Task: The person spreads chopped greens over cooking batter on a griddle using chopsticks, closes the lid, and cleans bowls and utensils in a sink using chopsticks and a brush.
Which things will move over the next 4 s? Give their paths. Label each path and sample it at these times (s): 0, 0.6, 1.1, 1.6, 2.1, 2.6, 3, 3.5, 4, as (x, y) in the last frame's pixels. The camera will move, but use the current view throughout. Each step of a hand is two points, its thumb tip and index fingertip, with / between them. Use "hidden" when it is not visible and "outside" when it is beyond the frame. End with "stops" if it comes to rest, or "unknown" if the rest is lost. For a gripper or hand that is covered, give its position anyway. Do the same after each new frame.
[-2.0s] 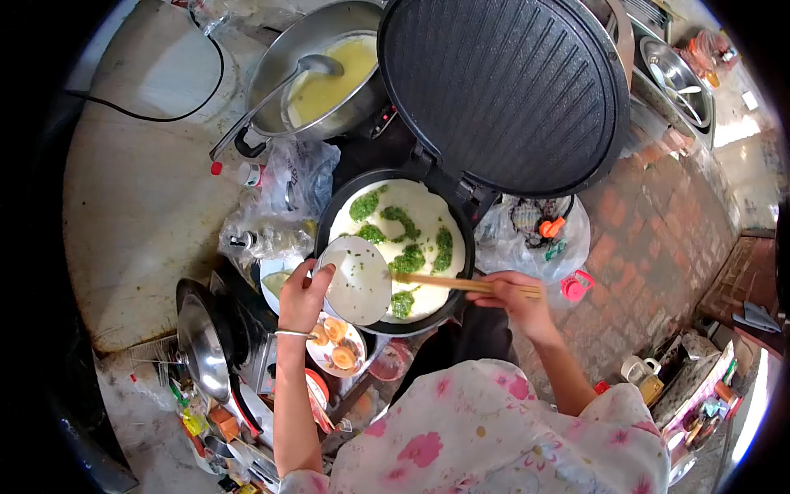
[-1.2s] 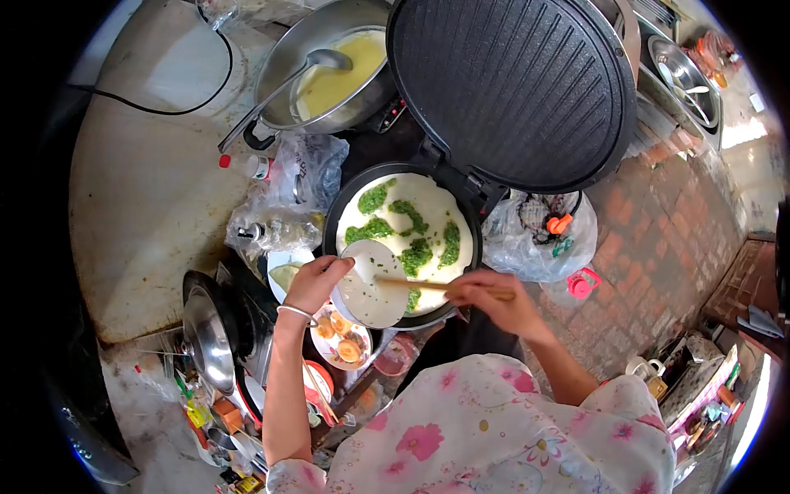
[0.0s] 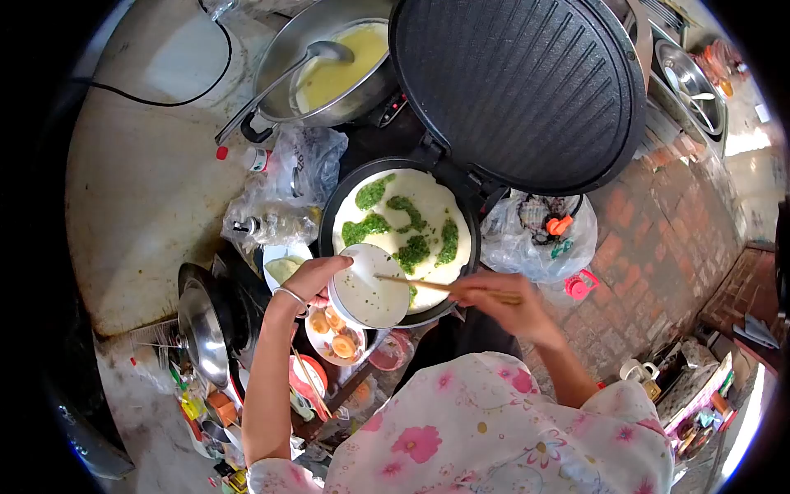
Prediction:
white ceramic bowl: (370, 287) (368, 283) (364, 280) (365, 280) (360, 282) (362, 282) (354, 290) (353, 292) (347, 316)
pair of wooden chopsticks: (447, 288) (460, 281) (467, 277) (436, 298) (475, 274) (462, 280) (483, 263) (451, 277) (440, 293)
left hand: (348, 261)/(349, 275) (346, 257)/(348, 272) (343, 257)/(344, 268) (345, 258)/(347, 267) (339, 260)/(340, 272) (333, 259)/(339, 273) (323, 272)/(331, 276) (313, 282)/(325, 276) (305, 305)/(335, 292)
right hand: (473, 295)/(462, 291) (487, 283)/(476, 275) (485, 289)/(474, 282) (462, 307)/(452, 299) (496, 282)/(488, 274) (489, 284)/(478, 279) (513, 270)/(501, 264) (480, 288)/(467, 281) (469, 294)/(454, 290)

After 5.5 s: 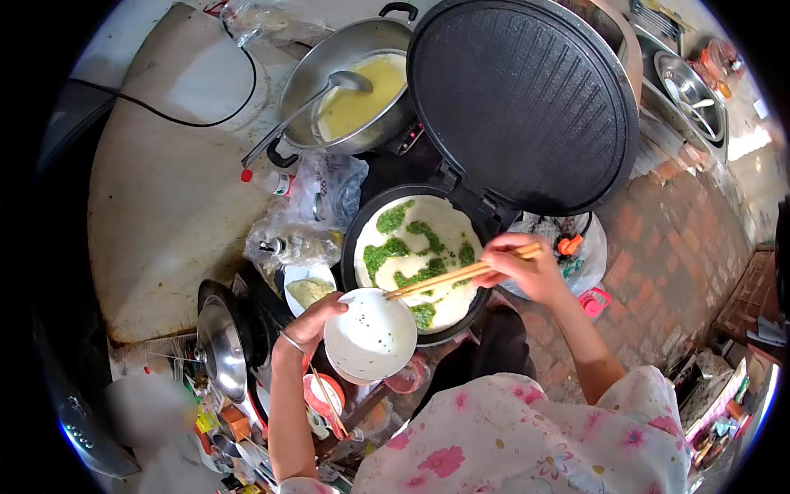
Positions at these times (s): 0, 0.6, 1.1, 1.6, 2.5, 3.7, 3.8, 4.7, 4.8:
white ceramic bowl: (370, 335) (385, 312) (389, 311) (392, 308) (388, 308) (390, 300) (390, 300) (387, 306) (384, 306)
pair of wooden chopsticks: (463, 273) (435, 325) (424, 343) (419, 342) (446, 326) (439, 319) (433, 315) (434, 330) (452, 312)
left hand: (345, 306)/(354, 295) (358, 290)/(365, 283) (360, 290)/(366, 291) (363, 292)/(367, 294) (357, 291)/(364, 292) (361, 283)/(365, 285) (362, 282)/(365, 286) (360, 289)/(362, 292) (360, 289)/(361, 292)
right hand: (490, 256)/(484, 256) (457, 334)/(451, 326) (446, 366)/(444, 353) (443, 365)/(442, 352) (454, 347)/(454, 337) (453, 338)/(450, 327) (448, 337)/(445, 326) (451, 342)/(448, 333) (463, 328)/(462, 317)

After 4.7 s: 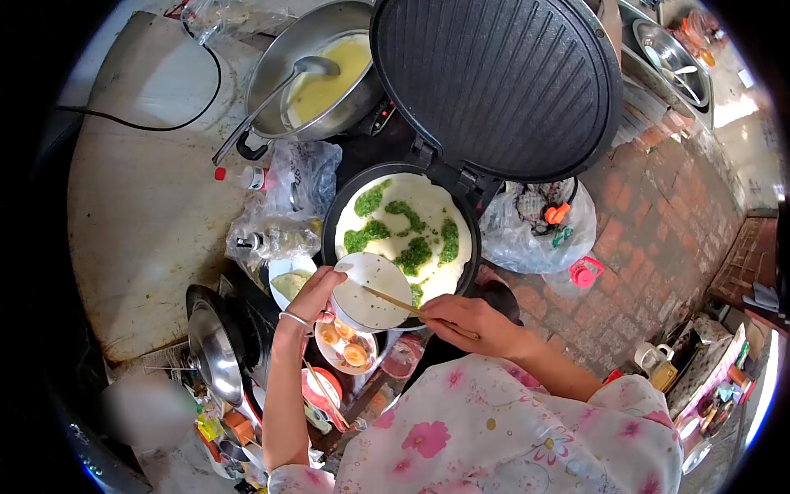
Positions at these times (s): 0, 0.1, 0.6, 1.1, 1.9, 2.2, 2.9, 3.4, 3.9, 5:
white ceramic bowl: (370, 291) (368, 292) (369, 297) (368, 296) (360, 313) (307, 342) (293, 369) (298, 367) (307, 364) (306, 367)
pair of wooden chopsticks: (420, 312) (437, 291) (421, 309) (448, 282) (476, 251) (443, 244) (420, 263) (433, 257) (441, 222) (445, 224)
left hand: (340, 276)/(344, 279) (341, 276)/(343, 279) (340, 280)/(344, 282) (337, 279)/(343, 284) (321, 307)/(330, 292) (273, 357)/(292, 332) (269, 390)/(280, 365) (277, 386)/(289, 359) stops
right hand: (439, 324)/(434, 314) (450, 308)/(448, 297) (441, 324)/(435, 314) (469, 293)/(462, 288) (509, 247)/(501, 251) (485, 243)/(473, 241) (447, 262)/(445, 258) (469, 257)/(467, 255) (470, 225)/(470, 221) (472, 229)/(471, 228)

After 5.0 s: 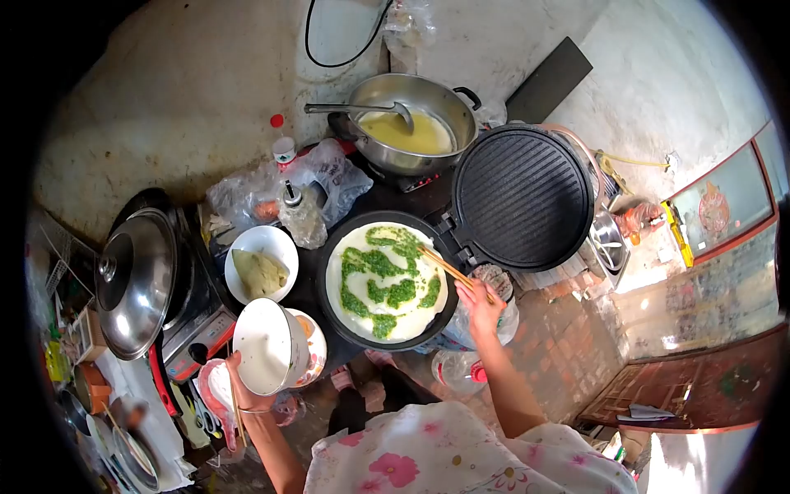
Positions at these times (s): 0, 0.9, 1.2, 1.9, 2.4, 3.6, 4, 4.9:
white ceramic bowl: (269, 347) (258, 354) (257, 353) (248, 355) hidden (252, 353) (252, 358) (260, 361)
pair of wooden chopsticks: (456, 273) (399, 261) (445, 272) (362, 267) (348, 266) (355, 296) (358, 312) (375, 338)
left hand: (232, 353)/(254, 334) (222, 363)/(242, 342) (221, 361)/(243, 341) (213, 361)/(234, 344) unknown
right hand: (477, 281)/(471, 282) (421, 269)/(418, 269) (468, 285)/(462, 283) (355, 290)/(359, 275) (342, 295)/(346, 278) (364, 327)/(362, 308) (364, 342)/(361, 324) (388, 359)/(380, 345)

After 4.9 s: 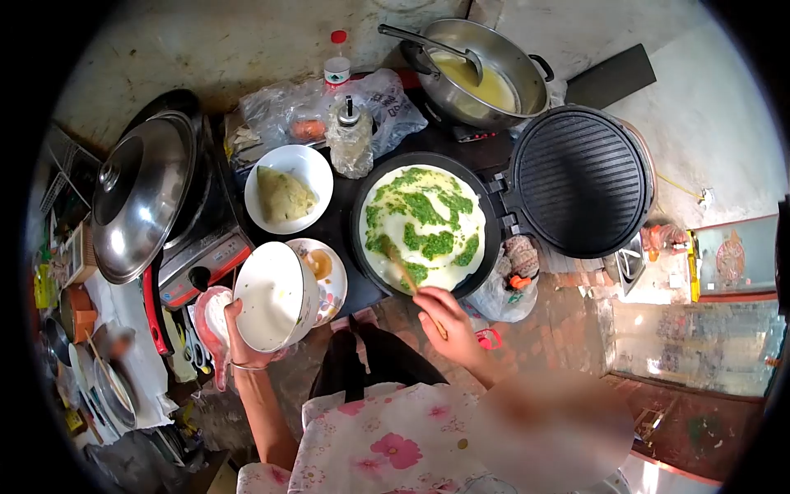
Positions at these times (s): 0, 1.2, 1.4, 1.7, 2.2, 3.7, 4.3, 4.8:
white ceramic bowl: (275, 296) (295, 309) (294, 307) (295, 306) (291, 307) (306, 298) stops
pair of wooden chopsticks: (415, 290) (464, 232) (467, 243) (438, 249) (441, 261) (467, 230) (479, 221) (466, 203)
left hand: (233, 302)/(261, 283) (255, 315)/(278, 294) (255, 312)/(279, 291) (254, 310)/(280, 289) (252, 312)/(274, 292) (267, 301)/(291, 283) stops
right hand: (424, 316)/(420, 299) (494, 233)/(484, 233) (496, 244)/(488, 241) (451, 275)/(449, 263) (446, 286)/(449, 270) (480, 247)/(478, 236) (507, 226)/(498, 225) (493, 209)/(484, 210)

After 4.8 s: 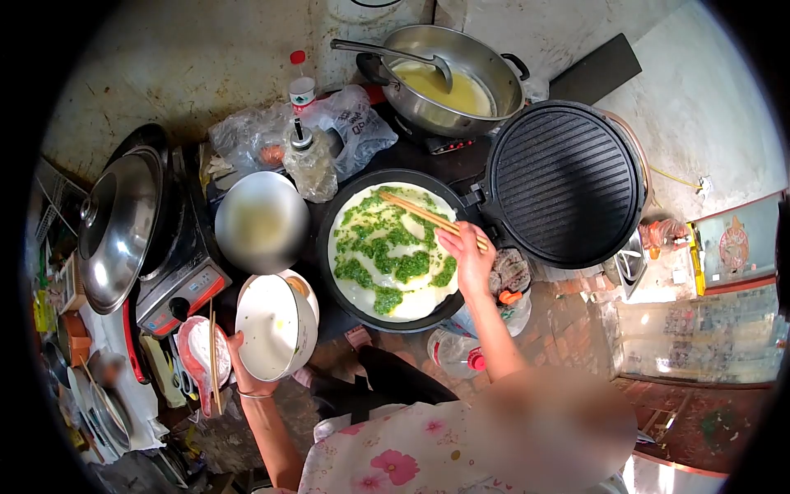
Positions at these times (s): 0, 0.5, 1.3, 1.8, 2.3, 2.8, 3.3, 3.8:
pair of wooden chopsticks: (434, 220) (440, 212) (437, 226) (481, 247) (494, 268) (484, 251) (487, 240) (488, 234)
right hand: (465, 224)/(456, 225) (471, 218)/(463, 219) (468, 230)/(461, 230) (511, 259)/(502, 259) (526, 282)/(518, 281) (516, 262)/(508, 261) (517, 251)/(508, 249) (513, 240)/(504, 240)

